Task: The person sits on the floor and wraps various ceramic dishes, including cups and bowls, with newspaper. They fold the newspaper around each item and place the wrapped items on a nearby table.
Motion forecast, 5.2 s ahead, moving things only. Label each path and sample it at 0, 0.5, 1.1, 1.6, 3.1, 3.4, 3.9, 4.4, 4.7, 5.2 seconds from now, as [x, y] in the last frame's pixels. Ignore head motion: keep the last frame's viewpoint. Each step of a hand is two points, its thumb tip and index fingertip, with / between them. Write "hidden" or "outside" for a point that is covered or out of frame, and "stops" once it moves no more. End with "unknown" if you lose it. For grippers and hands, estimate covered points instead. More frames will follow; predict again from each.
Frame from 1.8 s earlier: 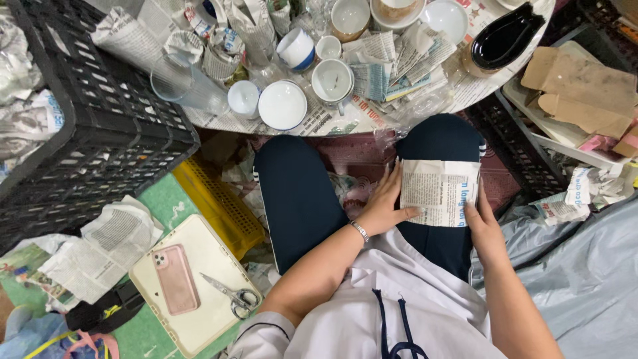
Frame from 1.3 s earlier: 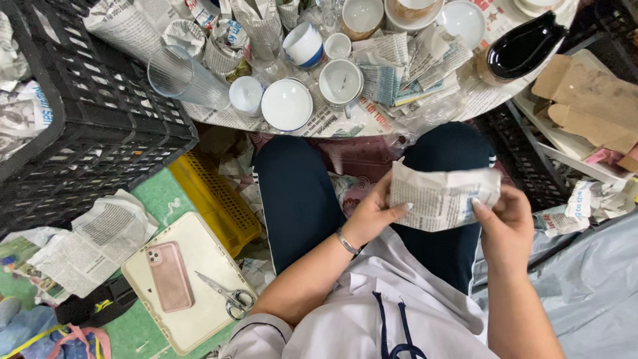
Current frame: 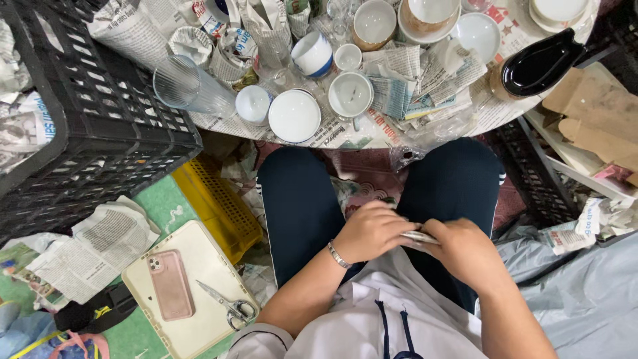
small folded newspaper sheet: [420, 237] [423, 158] [416, 43] [387, 66] [387, 72] [388, 74] [389, 70] [391, 65] [388, 63] [386, 58]
blue-patterned white teacup: [351, 95] [351, 95] [355, 82] [346, 88] [351, 96] [359, 93] [364, 90] [364, 85] [361, 89] [360, 83]
left hand: [410, 242]/[418, 226] [401, 159]/[396, 147] [366, 93]/[366, 70] [370, 100]/[359, 84] [375, 111]/[361, 95] [382, 106]/[372, 90] [381, 109]/[377, 92] [386, 105]/[375, 90] [386, 104]/[372, 88] [387, 96]/[368, 81]
right hand: [421, 243]/[427, 234] [458, 158]/[454, 144] [430, 82]/[446, 87] [395, 104]/[409, 112] [389, 108]/[405, 120] [390, 110]/[405, 120] [388, 125]/[404, 116] [391, 113]/[401, 105] [388, 124]/[404, 115] [408, 131]/[417, 116]

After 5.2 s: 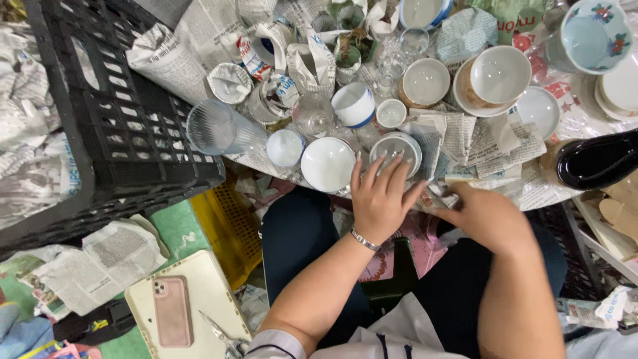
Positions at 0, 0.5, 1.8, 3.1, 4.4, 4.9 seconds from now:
blue-patterned white teacup: [395, 156] [404, 154] [401, 158] [398, 156] [384, 162] [384, 162]
newspaper wrapper with blue lettering: hidden hidden hidden [514, 17] [459, 149] [432, 133]
left hand: [423, 181]/[406, 164] [415, 176]/[414, 166] [421, 174]/[418, 166] [420, 164]/[423, 156] [420, 183]/[408, 140] [393, 154]/[392, 130]
right hand: [436, 212]/[448, 194] [460, 44]/[488, 9] [432, 69]/[469, 11] [495, 13]/outside [484, 139]/[467, 139] [421, 193]/[427, 193]

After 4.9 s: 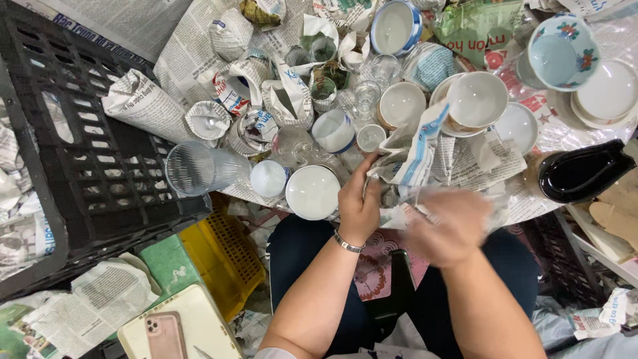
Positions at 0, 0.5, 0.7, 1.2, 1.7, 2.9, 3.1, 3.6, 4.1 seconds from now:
newspaper wrapper with blue lettering: [414, 152] [408, 150] [423, 127] [426, 152] [397, 134] [427, 159] [434, 165] [486, 265] [460, 358]
small white saucer: hidden [398, 165] [378, 163] [405, 170] [406, 164] [570, 60] [573, 63] [595, 110] hidden
left hand: [376, 175]/[374, 151] [359, 175]/[358, 153] [330, 169]/[330, 150] [362, 192]/[359, 170] [322, 186]/[329, 164] [339, 178]/[348, 159] [345, 179]/[355, 159] [400, 271]/[407, 240] outside
right hand: [405, 217]/[410, 218] [438, 165]/[459, 148] [456, 156]/[473, 141] [411, 175]/[429, 155] [429, 162]/[424, 161] [605, 74]/[601, 83] [598, 68]/[599, 94] [436, 332]/[465, 318] outside

